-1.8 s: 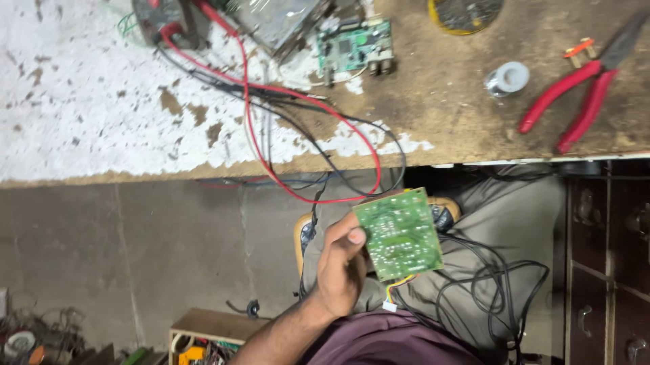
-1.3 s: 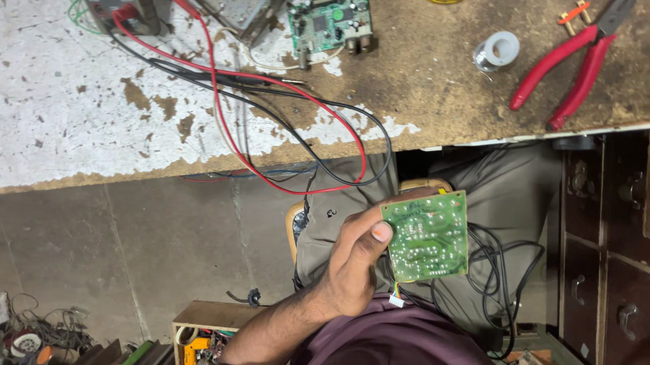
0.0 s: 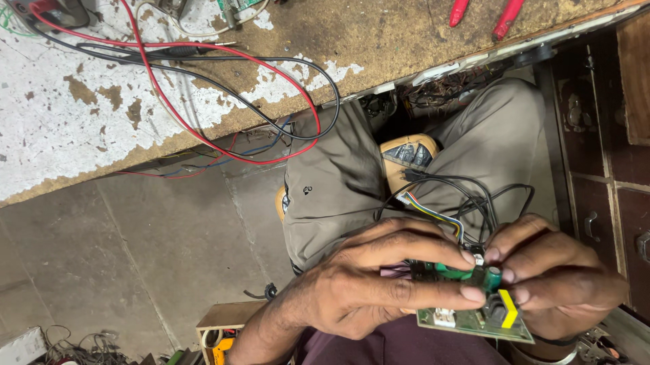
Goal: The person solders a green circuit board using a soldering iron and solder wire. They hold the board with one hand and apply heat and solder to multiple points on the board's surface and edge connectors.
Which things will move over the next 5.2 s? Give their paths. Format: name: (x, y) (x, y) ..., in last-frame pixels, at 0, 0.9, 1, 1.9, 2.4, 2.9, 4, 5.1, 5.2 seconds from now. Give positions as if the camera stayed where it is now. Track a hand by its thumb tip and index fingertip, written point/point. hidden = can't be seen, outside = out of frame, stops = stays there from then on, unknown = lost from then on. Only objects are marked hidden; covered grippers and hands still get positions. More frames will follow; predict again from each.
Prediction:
green circuit board with yellow transformer: (472, 299) (367, 224) (360, 226) (390, 202) (419, 217) (342, 217) (399, 174) (379, 66) (379, 66)
red and black soldering iron: hidden hidden hidden outside outside outside (560, 280) (527, 212) (521, 210)
left hand: (422, 306)/(464, 296) (401, 262)/(357, 181) (390, 257)/(349, 187) (413, 246)/(365, 161) (440, 270)/(399, 168) (371, 259)/(320, 175) (422, 197)/(399, 178) (399, 99)/(371, 62) (399, 100)/(370, 62)
right hand: (508, 308)/(513, 291) (618, 135)/(632, 115) outside outside (633, 67)/outside outside (532, 273)/(515, 247) (541, 244)/(516, 224) (544, 243)/(519, 216)

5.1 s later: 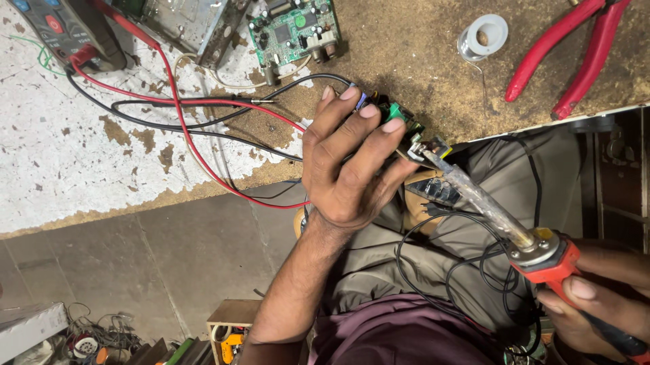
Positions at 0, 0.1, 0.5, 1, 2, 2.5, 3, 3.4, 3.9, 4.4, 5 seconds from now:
red and black soldering iron: (545, 258) (539, 257) (543, 257) (547, 265) (549, 268) (545, 267) (546, 263) (556, 267) (545, 258) (550, 253) (562, 240)
left hand: (421, 158)/(394, 129) (421, 159)/(393, 129) (424, 157)/(396, 128) (423, 159)/(396, 131) (424, 158)/(398, 133) (422, 161)/(398, 132) (422, 159)/(395, 133) (420, 161)/(394, 132) (418, 164)/(370, 129) (422, 164)/(376, 133) (420, 167)/(383, 135)
right hand: (556, 287)/(532, 259) (560, 289)/(536, 255) (563, 291)/(538, 258) (568, 298)/(544, 261) (564, 300)/(542, 261) (563, 300)/(540, 261) (565, 297)/(542, 261) (571, 289)/(554, 256) (588, 311)/(586, 275) (615, 298)/(599, 271) (623, 271)/(588, 245)

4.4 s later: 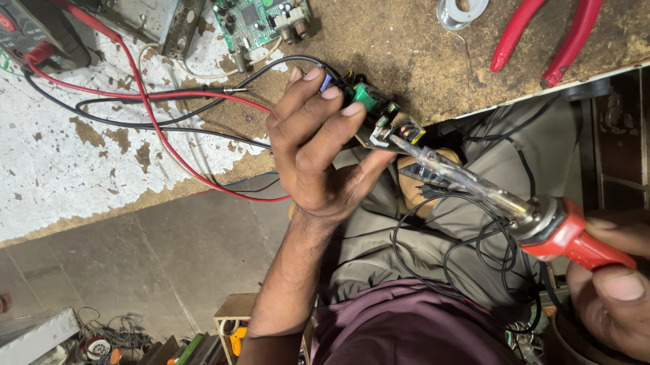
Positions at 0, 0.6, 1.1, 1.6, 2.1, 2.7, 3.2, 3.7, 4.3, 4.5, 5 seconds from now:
green circuit board with yellow transformer: (376, 113) (379, 110) (377, 111) (371, 110) (373, 111) (371, 111) (373, 111) (362, 119) (370, 118) stops
red and black soldering iron: (550, 228) (562, 215) (633, 175) (536, 218) (535, 221) (535, 212) (533, 216) (612, 178) (578, 222) (545, 225) (524, 230)
left hand: (408, 146)/(354, 116) (406, 149)/(362, 118) (408, 143)/(355, 110) (404, 136)/(342, 106) (405, 140)/(345, 109) (404, 139)/(345, 110) (405, 139)/(346, 110) (398, 148)/(324, 109) (397, 147)/(328, 85) (405, 154)/(341, 96) (407, 155)/(351, 113)
right hand: (619, 270)/(602, 243) (627, 244)/(589, 218) outside/(624, 210) (598, 274)/(569, 233) (599, 271)/(571, 235) (600, 263)/(572, 228) (607, 263)/(580, 228) (632, 228)/(620, 198) (591, 223)/(553, 200) (585, 283)/(595, 235) (572, 273)/(544, 223)

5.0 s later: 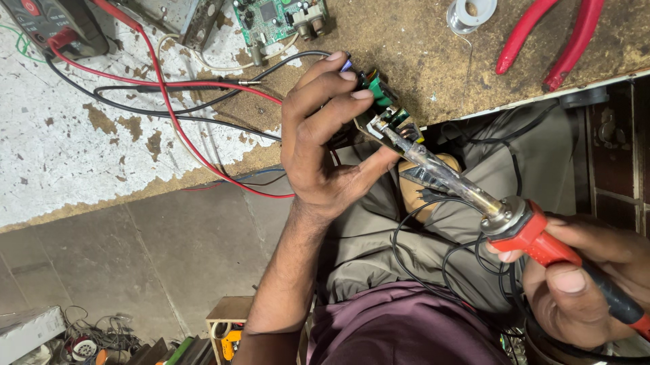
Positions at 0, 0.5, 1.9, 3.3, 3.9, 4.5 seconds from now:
green circuit board with yellow transformer: (383, 109) (379, 107) (368, 114) (372, 111) stops
red and black soldering iron: (518, 226) (521, 215) (546, 226) (518, 229) (490, 245) (545, 231)
left hand: (411, 145)/(363, 101) (412, 138)/(362, 103) (395, 159)/(337, 74) (398, 150)/(338, 79) (397, 144)/(338, 129) (401, 144)/(345, 106)
right hand: (564, 265)/(537, 220) (589, 245)/(550, 212) (548, 237)/(510, 209) (565, 240)/(519, 225) (547, 286)/(539, 244) (579, 265)/(580, 223)

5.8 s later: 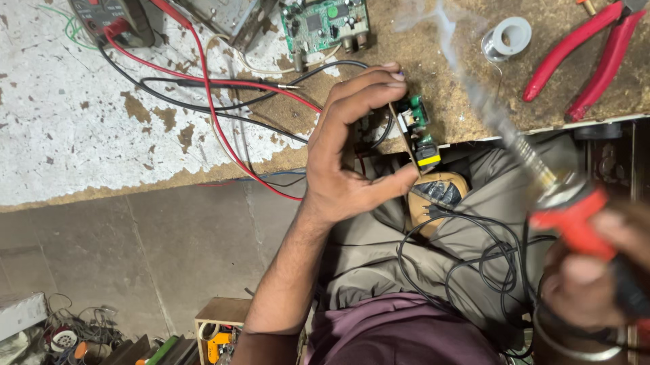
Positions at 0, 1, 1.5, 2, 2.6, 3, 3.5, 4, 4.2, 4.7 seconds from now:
green circuit board with yellow transformer: (413, 126) (426, 138) stops
red and black soldering iron: (569, 209) (512, 250) (509, 250) (511, 249) (530, 258) (519, 250) (522, 249) (539, 241) (529, 241) (516, 249)
left hand: (420, 164)/(393, 92) (438, 171)/(410, 109) (438, 170)/(412, 108) (441, 173)/(413, 106) (439, 172)/(406, 106) stops
right hand: (570, 244)/(588, 201) (530, 278)/(499, 264) (522, 271)/(502, 277) (503, 289)/(526, 274) (531, 302)/(537, 281) (517, 291)/(538, 276) (525, 288)/(551, 266) (559, 271)/(548, 230) (551, 291)/(567, 259) (528, 291)/(553, 262)

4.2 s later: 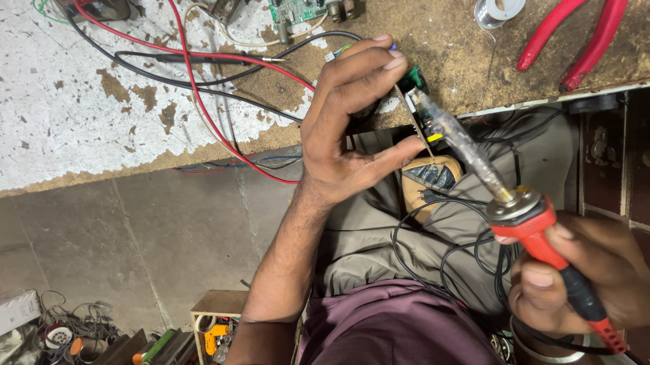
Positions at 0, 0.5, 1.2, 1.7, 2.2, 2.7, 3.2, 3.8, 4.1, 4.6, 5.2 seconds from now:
green circuit board with yellow transformer: (417, 106) (417, 107) (418, 109) (421, 108) (421, 108) (422, 110) (420, 108) (416, 109) (416, 107) (414, 107) (401, 95)
red and black soldering iron: (522, 216) (509, 224) (507, 229) (511, 227) (506, 226) (519, 226) (532, 214) (523, 212) (528, 213) (537, 209) (565, 210)
left hand: (432, 147)/(397, 71) (432, 146)/(397, 72) (434, 147)/(399, 74) (432, 145)/(398, 72) (435, 145)/(401, 72) (433, 147)/(399, 76) (429, 143)/(397, 75) (420, 140)/(397, 72) (422, 140)/(399, 70) (419, 140)/(394, 72) (421, 138)/(349, 107)
right hand: (544, 265)/(560, 232) (521, 267)/(546, 234) (520, 272)/(544, 246) (524, 261)/(526, 229) (545, 266)/(500, 248) (519, 263)/(549, 231) (532, 265)/(528, 240) (525, 264)/(547, 222) (517, 259)/(551, 229) (558, 239)/(564, 207) (589, 231)/(585, 209)

